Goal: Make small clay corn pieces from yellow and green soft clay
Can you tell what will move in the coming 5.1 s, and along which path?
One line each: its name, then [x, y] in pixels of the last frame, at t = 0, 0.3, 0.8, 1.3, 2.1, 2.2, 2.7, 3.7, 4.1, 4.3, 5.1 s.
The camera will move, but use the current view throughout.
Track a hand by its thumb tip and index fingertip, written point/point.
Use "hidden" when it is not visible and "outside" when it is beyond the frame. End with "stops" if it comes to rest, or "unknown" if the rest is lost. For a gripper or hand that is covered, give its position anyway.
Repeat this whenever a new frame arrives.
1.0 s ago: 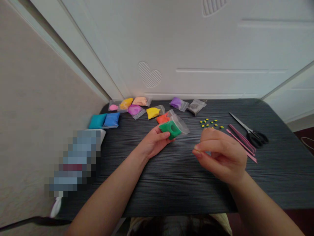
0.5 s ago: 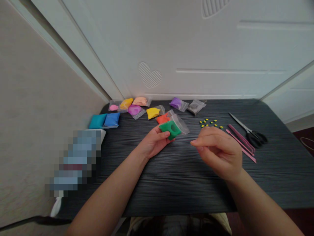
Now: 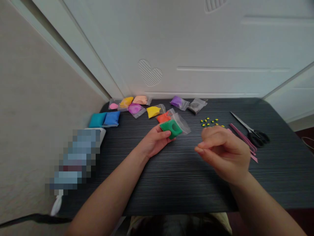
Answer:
bag of green clay: [173, 127] [173, 127] [171, 126] [177, 132] [177, 144] [177, 144] [176, 143] [144, 133] [133, 130] stops
left hand: [171, 133]/[174, 124] [172, 133]/[175, 124] [172, 130]/[174, 122] [173, 131]/[173, 123] [179, 136]/[180, 135] [179, 136]/[180, 136] [176, 133]/[176, 134] [149, 121]/[149, 122] [147, 117]/[147, 115] [161, 125]/[162, 123] [163, 127]/[164, 125]
right hand: [197, 150]/[200, 149] [198, 153]/[201, 152] [192, 132]/[193, 118] [188, 130]/[185, 132] [183, 137]/[181, 138] [183, 137]/[181, 138] [183, 135]/[182, 137] [189, 134]/[185, 131] [186, 132]/[185, 133] [188, 130]/[186, 128] [209, 122]/[202, 129]

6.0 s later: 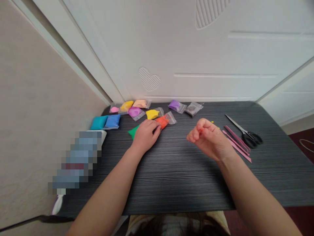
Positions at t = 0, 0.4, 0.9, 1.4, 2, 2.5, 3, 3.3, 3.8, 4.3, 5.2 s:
small orange clay piece: [200, 132] [178, 134] [167, 116] hidden hidden hidden [176, 124] [223, 106] [240, 97] [238, 97] [238, 101]
left hand: [160, 128]/[162, 127] [152, 112]/[170, 109] [139, 81]/[160, 65] [130, 78]/[152, 62] [119, 70]/[146, 47] [123, 70]/[153, 48] [139, 60]/[171, 49] [227, 77]/[228, 75] [240, 95]/[253, 84] [240, 95]/[247, 89] [233, 97]/[249, 90]
right hand: [201, 130]/[199, 129] [179, 136]/[178, 134] [176, 133]/[163, 113] [165, 145]/[158, 118] [171, 147]/[163, 125] [173, 141]/[163, 125] [186, 126]/[177, 122] [224, 115]/[226, 98] [241, 112]/[255, 87] [237, 107]/[246, 88] [235, 118]/[259, 84]

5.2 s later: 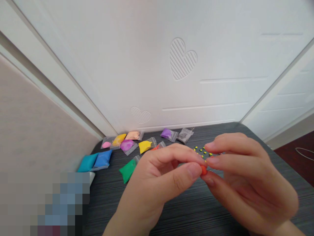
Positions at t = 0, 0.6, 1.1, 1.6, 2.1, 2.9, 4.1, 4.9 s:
small orange clay piece: [203, 170] [199, 165] [208, 173] [209, 173] [203, 169] [189, 169] [194, 163] [195, 164]
left hand: [198, 168]/[207, 164] [201, 167]/[201, 163] [209, 174]/[211, 168] [211, 175]/[211, 171] [209, 171]/[208, 167] [198, 178]/[191, 160] [197, 163]/[201, 157] [198, 165]/[201, 158]
right hand: [209, 176]/[211, 164] [231, 202]/[236, 184] [227, 201]/[225, 190] [226, 200]/[224, 190] [226, 187]/[234, 190] [226, 181]/[228, 179] [232, 191]/[239, 184] [228, 190]/[238, 189]

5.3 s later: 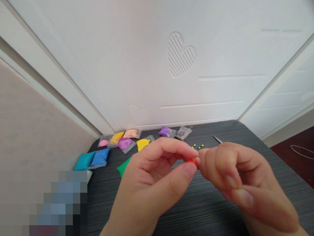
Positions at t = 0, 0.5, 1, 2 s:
right hand: [234, 197]/[239, 190] [244, 200]/[243, 195] [240, 196]/[241, 191] [231, 182]/[222, 181]

